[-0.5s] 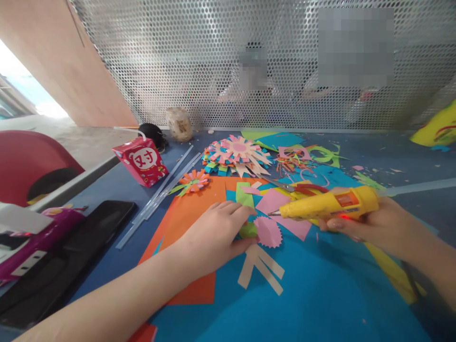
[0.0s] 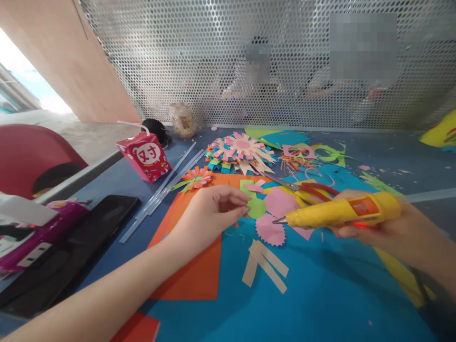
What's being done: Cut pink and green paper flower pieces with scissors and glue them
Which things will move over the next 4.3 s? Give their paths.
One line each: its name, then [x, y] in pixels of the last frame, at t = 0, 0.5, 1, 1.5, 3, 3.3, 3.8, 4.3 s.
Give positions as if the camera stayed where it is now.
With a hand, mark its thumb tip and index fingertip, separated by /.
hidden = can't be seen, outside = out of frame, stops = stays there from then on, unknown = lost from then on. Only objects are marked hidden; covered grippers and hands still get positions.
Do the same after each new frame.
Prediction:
yellow hot glue gun: [349, 211] [347, 216] [344, 222] [335, 224] [347, 220] [353, 223] [340, 222] [345, 228]
green paper circle: [256, 208] [259, 216] [257, 272] [251, 283] [251, 277] stops
left hand: [249, 210]/[250, 204] [253, 213]/[253, 212] [249, 259]/[260, 274] [247, 265]/[255, 282] [246, 262]/[255, 274] stops

